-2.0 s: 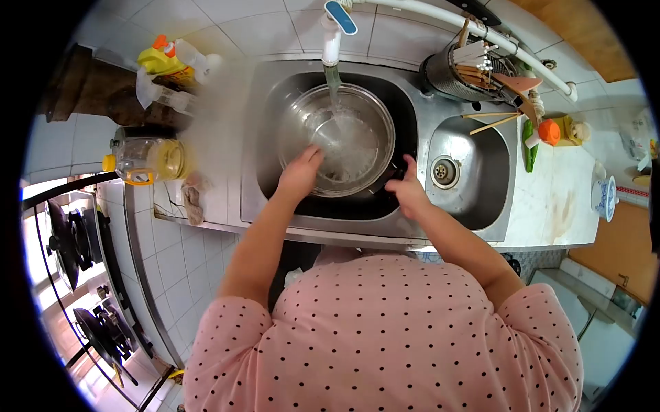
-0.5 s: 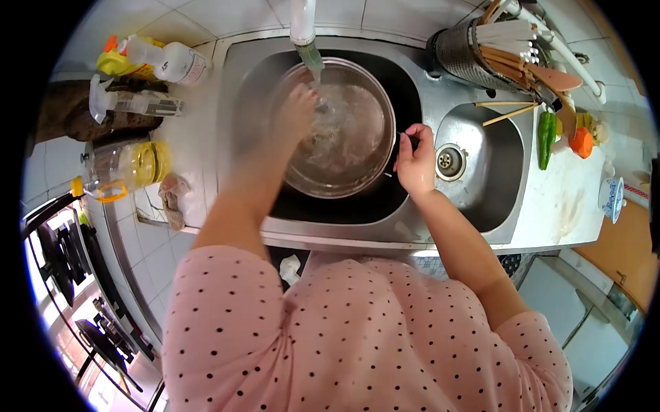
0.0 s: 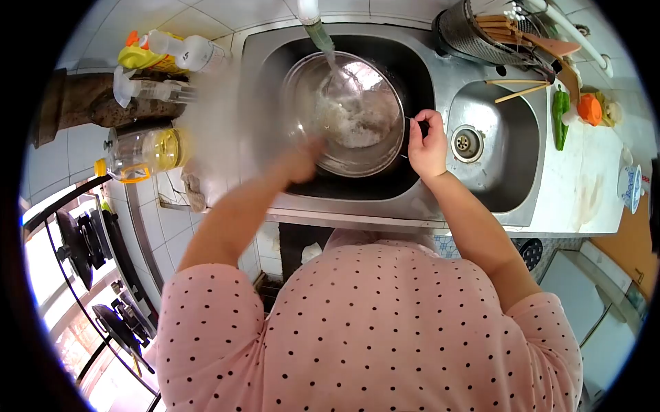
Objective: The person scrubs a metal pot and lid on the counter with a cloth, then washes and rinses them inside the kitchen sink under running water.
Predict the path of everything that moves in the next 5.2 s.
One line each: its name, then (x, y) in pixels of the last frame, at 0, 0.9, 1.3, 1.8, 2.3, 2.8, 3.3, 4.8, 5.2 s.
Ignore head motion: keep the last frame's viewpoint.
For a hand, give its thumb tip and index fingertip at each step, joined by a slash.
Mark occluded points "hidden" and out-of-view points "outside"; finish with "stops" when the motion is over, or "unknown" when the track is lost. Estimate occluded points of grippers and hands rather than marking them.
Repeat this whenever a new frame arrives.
stainless steel pot: (342, 114) (344, 110) (344, 107) (342, 102) (345, 100) (343, 106) (340, 108) (343, 101) (344, 102)
small gray dishcloth: hidden hidden (331, 99) (360, 77) (346, 100) (369, 102) (404, 108) (361, 49) (383, 59)
left hand: (317, 154)/(330, 136) (392, 127)/(392, 128) (310, 112)/(313, 99) (381, 89)/(371, 71) (370, 111)/(364, 97) (358, 147)/(362, 136) (405, 122)/(400, 100) (366, 50)/(364, 47) (378, 57)/(374, 52)

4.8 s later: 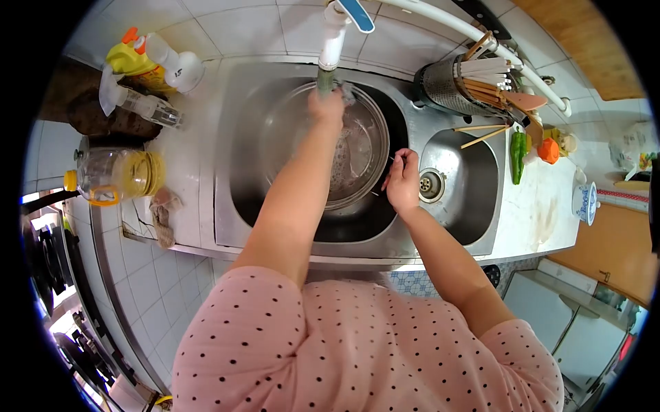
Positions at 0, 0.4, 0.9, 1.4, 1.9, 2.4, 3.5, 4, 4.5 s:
stainless steel pot: (326, 145) (327, 146) (329, 147) (322, 154) (316, 158) stops
small gray dishcloth: (344, 95) (364, 106) (376, 122) (384, 162) (361, 132) (339, 106) (334, 105) (339, 110) (348, 120)
left hand: (350, 96)/(347, 92) (360, 104)/(356, 99) (367, 111)/(367, 107) (383, 174)/(375, 152) (287, 178)/(286, 172) (343, 109)/(336, 104) (346, 112)/(340, 110) stops
right hand: (396, 156)/(395, 156) (395, 157)/(394, 157) (396, 156)/(397, 155) (380, 184)/(379, 177) (369, 164)/(378, 151) stops

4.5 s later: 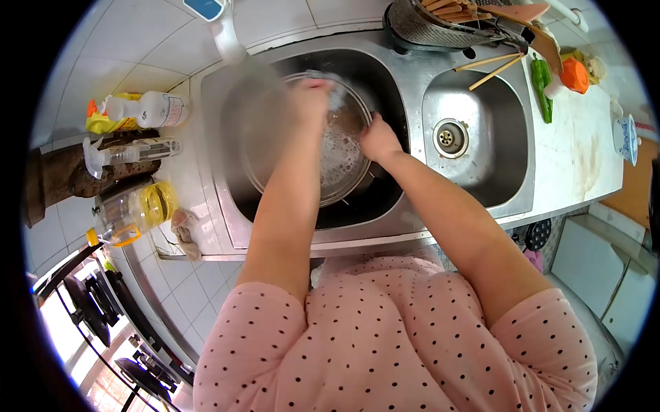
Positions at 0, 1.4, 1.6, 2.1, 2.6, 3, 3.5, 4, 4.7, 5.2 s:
small gray dishcloth: (331, 91) (329, 91) (333, 92) (341, 91) (351, 90) (336, 118) (321, 149) (309, 175) (362, 189) (360, 202)
left hand: (328, 84)/(321, 83) (320, 85)/(311, 83) (320, 81)/(311, 80) (318, 177)/(314, 173) (346, 107)/(335, 85) (263, 168)/(271, 155) (333, 179)/(339, 170) (298, 167)/(297, 158) (351, 200)/(360, 195) (346, 194)/(352, 192)
right hand: (366, 130)/(375, 117) (365, 132)/(375, 119) (364, 132)/(374, 121) (360, 123)/(372, 120) (359, 112)/(362, 120) (359, 133)/(366, 119) (359, 132)/(367, 124) (354, 158)/(365, 136) (403, 134)/(378, 143) (420, 146)/(395, 146)

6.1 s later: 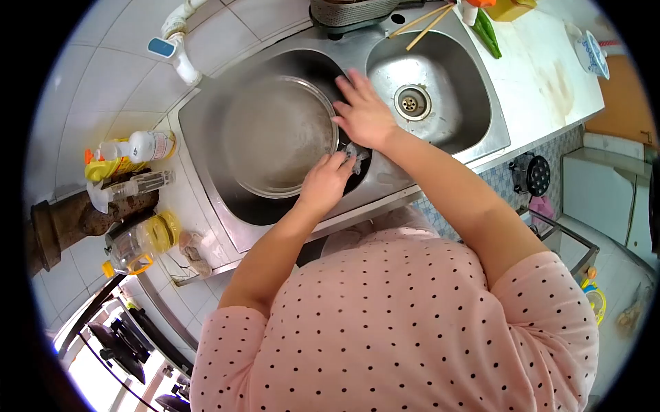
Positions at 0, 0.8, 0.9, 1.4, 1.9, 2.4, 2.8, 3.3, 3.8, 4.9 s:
stainless steel pot: (280, 136) (277, 136) (277, 137) (279, 139) (271, 148) (267, 152) (271, 150) (279, 148) (279, 150) (300, 137)
small gray dishcloth: (355, 157) (267, 125) (257, 122) (215, 110) (213, 128) (214, 147) (216, 144) (216, 114) (224, 105) (243, 123)
left hand: (350, 170)/(355, 158) (272, 151)/(265, 147) (291, 159)/(286, 159) (222, 126)/(222, 114) (215, 146)/(214, 132) (218, 166)/(215, 153) (222, 163)/(217, 150) (223, 136)/(217, 120) (225, 126)/(227, 107) (243, 126)/(241, 117)
right hand: (340, 116)/(332, 99) (330, 181)/(327, 165) (330, 181)/(326, 171) (337, 168)/(335, 167) (297, 154)/(281, 130) (145, 60)/(135, 71) (146, 62)/(133, 58) (333, 144)/(346, 123) (334, 139)/(342, 119) (347, 110)/(346, 89)

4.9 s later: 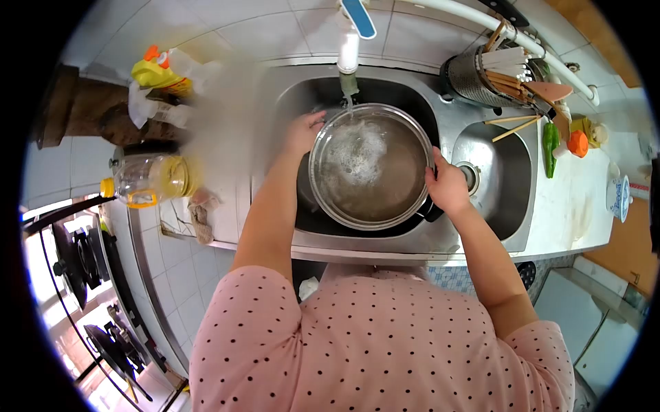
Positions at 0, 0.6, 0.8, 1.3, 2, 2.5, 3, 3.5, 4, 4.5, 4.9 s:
stainless steel pot: (371, 166) (370, 167) (371, 167) (369, 165) (369, 165) (369, 168) (371, 167) (359, 162) (341, 171) (349, 177) (355, 153)
small gray dishcloth: (320, 119) hidden hidden hidden hidden hidden hidden (403, 188) (394, 165) (382, 135) (373, 143)
left hand: (320, 123)/(321, 113) (310, 112)/(313, 121) (306, 115)/(306, 114) (375, 206)/(378, 198) (364, 203)/(367, 201) (365, 181)/(367, 180) (358, 159)/(359, 155) (402, 194)/(408, 179) (358, 185)/(343, 186) (374, 144)/(373, 135) (359, 173)/(367, 156)
right hand: (429, 169)/(435, 149) (430, 168)/(435, 150) (428, 167)/(434, 150) (437, 178)/(439, 167) (438, 178)/(439, 169) (439, 177)/(440, 171) (448, 179)/(448, 171) (444, 164)/(436, 156) (406, 148)/(407, 137) (391, 182)/(391, 163) (410, 165)/(407, 151)

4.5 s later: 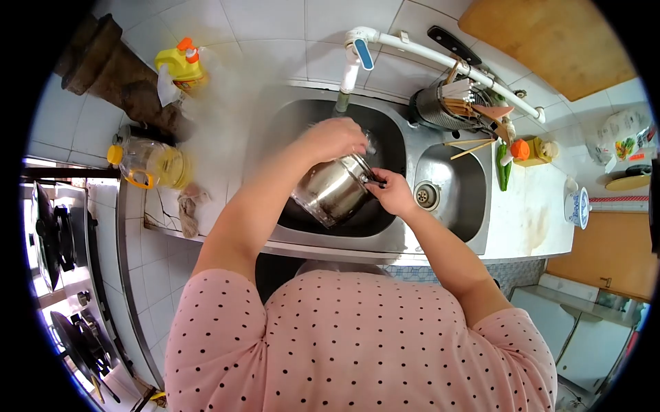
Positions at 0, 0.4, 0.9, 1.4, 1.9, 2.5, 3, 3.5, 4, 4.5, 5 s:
stainless steel pot: (332, 180) (337, 161) (330, 155) (342, 154) (344, 152) (351, 160) (339, 167) (333, 169) (336, 165) stops
small gray dishcloth: (364, 143) (358, 146) (380, 142) (324, 107) (343, 123) (347, 162) (308, 127) (329, 151) (306, 131) (319, 167) hidden
left hand: (358, 150)/(357, 143) (346, 168)/(353, 156) (373, 170)/(378, 153) (321, 114)/(317, 115) (342, 143)/(342, 129) (351, 183)/(359, 164) (320, 132)/(314, 127) (352, 174)/(348, 151) (317, 154)/(314, 137) (328, 183)/(331, 160) (311, 168)/(297, 151)
right hand: (366, 185)/(366, 171) (382, 173)/(379, 163) (372, 170)/(375, 157) (381, 160)/(385, 148) (383, 152)/(385, 138) (379, 151)/(378, 158) (363, 136)/(359, 144) (372, 141)/(368, 149) (358, 155)/(370, 139) (360, 152)/(369, 139) (367, 144)/(370, 141)

